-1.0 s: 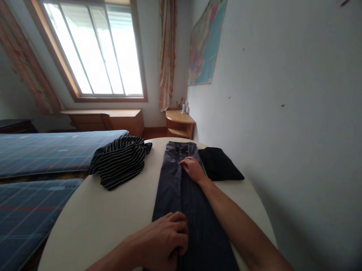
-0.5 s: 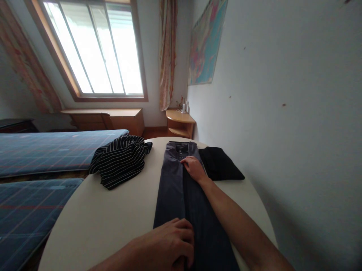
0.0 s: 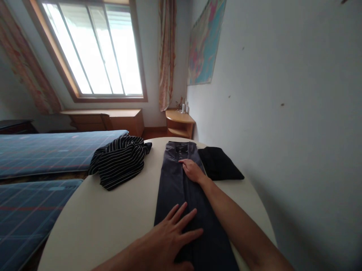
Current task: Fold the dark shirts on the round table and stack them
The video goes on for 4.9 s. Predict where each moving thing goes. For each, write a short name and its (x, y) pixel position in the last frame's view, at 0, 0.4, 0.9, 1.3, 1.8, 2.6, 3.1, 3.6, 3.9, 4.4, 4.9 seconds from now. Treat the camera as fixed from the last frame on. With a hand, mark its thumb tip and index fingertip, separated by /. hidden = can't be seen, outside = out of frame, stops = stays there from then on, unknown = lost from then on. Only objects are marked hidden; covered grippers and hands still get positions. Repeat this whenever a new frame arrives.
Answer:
left hand: outside/(206, 232) (185, 270)/(207, 247) (171, 180)/(171, 166) unknown
right hand: (183, 164)/(178, 161) (178, 170)/(178, 169) (171, 150)/(173, 149) (165, 147)/(168, 147) (166, 146)/(168, 146) (164, 154)/(167, 149) (186, 157)/(192, 152) (184, 151)/(188, 147) (180, 164)/(185, 157) (175, 168)/(176, 161) (178, 173)/(182, 165)

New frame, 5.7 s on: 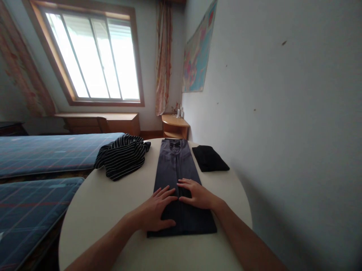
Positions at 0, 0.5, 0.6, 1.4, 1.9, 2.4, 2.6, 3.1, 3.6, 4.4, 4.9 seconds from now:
dark navy-grey collared shirt: (178, 185) (178, 182) (178, 182) (178, 175) (177, 173) (177, 170) (176, 172) (175, 180) (175, 176) (174, 183) (174, 196)
left hand: (174, 226)/(180, 199) (177, 236)/(181, 224) (176, 229)/(179, 225) (161, 211)/(174, 200) (160, 186)/(166, 183) (160, 179)/(164, 175) (162, 184)/(165, 178) (157, 190)/(163, 185) (159, 181)/(163, 174) (158, 178)/(162, 175) (155, 191)/(158, 187)
right hand: (180, 200)/(176, 184) (184, 215)/(178, 191) (184, 215)/(182, 195) (183, 202)/(184, 203) (185, 189)/(182, 191) (183, 177)/(180, 175) (184, 183)/(180, 179) (189, 194)/(188, 191) (186, 179)/(184, 178) (186, 176)/(185, 174) (186, 190)/(184, 187)

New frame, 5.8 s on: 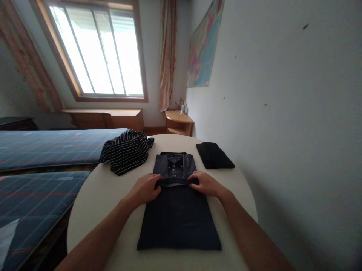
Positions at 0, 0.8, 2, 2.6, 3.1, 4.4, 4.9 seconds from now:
dark navy-grey collared shirt: (178, 200) (177, 203) (177, 212) (177, 214) (177, 214) (176, 203) (176, 206)
left hand: (158, 186)/(162, 182) (159, 181)/(161, 178) (159, 179)/(161, 177) (160, 181)/(162, 178) (160, 180)/(162, 177) (160, 162)/(161, 159) (158, 165)/(158, 161)
right hand: (190, 185)/(188, 182) (191, 180)/(188, 177) (193, 181)/(189, 178) (200, 169)/(198, 171) (200, 165)/(196, 164) (193, 163)/(192, 161) (194, 165)/(191, 162)

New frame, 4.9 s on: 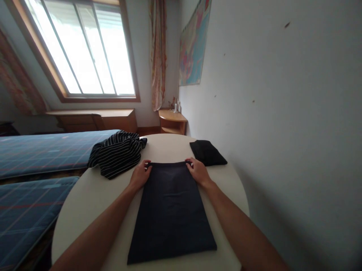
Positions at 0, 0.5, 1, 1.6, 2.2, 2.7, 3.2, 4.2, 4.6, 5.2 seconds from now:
dark navy-grey collared shirt: (171, 206) (170, 203) (168, 197) (167, 194) (168, 191) (170, 192) (172, 192) (167, 191) (156, 197) (159, 196)
left hand: (151, 166)/(151, 162) (163, 177)/(163, 167) (168, 192)/(169, 176) (176, 194)/(173, 176) (174, 189)/(170, 173) (179, 201)/(178, 179) (177, 199)/(176, 177) (148, 166)/(148, 169) (142, 161)/(141, 169) (147, 169)/(143, 169)
right hand: (188, 164)/(185, 161) (169, 184)/(168, 172) (174, 178)/(183, 172) (177, 176)/(179, 169) (192, 169)/(196, 170) (192, 169)/(187, 167) (193, 168)/(190, 164) (173, 158)/(169, 154) (143, 178)/(141, 177) (141, 197)/(141, 185)

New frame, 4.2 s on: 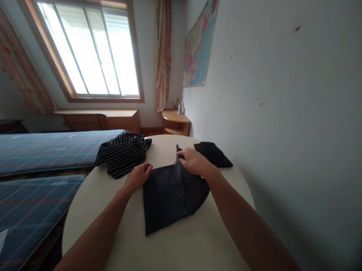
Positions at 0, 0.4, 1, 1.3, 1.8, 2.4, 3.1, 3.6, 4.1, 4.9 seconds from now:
dark navy-grey collared shirt: (173, 192) (161, 198) (165, 198) (165, 198) (166, 198) (174, 195) (190, 181) (196, 166) (205, 148) (213, 152)
left hand: (153, 166)/(154, 169) (148, 162)/(147, 170) (152, 170)/(149, 169) (153, 168)/(151, 167) (152, 166)/(153, 172) (159, 168)/(158, 162) (181, 190)/(182, 177) (173, 184)/(172, 173) (172, 184)/(172, 173) unknown
right hand: (180, 159)/(175, 155) (149, 179)/(148, 178) (148, 198)/(147, 185) (144, 213)/(145, 192) (170, 177)/(172, 177) (178, 177)/(184, 178) (191, 168)/(190, 160) (197, 156)/(194, 151) (201, 136)/(199, 132) (214, 146)/(215, 144)

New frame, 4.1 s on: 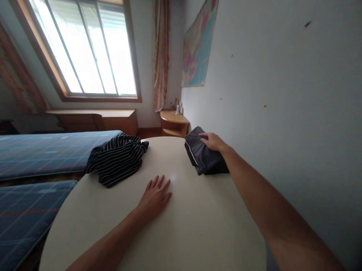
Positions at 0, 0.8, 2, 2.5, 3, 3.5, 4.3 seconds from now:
dark navy-grey collared shirt: (206, 153) (214, 156) (217, 158) stops
black shirt with white stripes: (117, 159) (117, 159) (117, 159) (117, 156) (121, 156) (136, 163) (142, 191)
right hand: (201, 139)/(199, 135) (214, 150)/(215, 148) (176, 185)/(180, 172) unknown

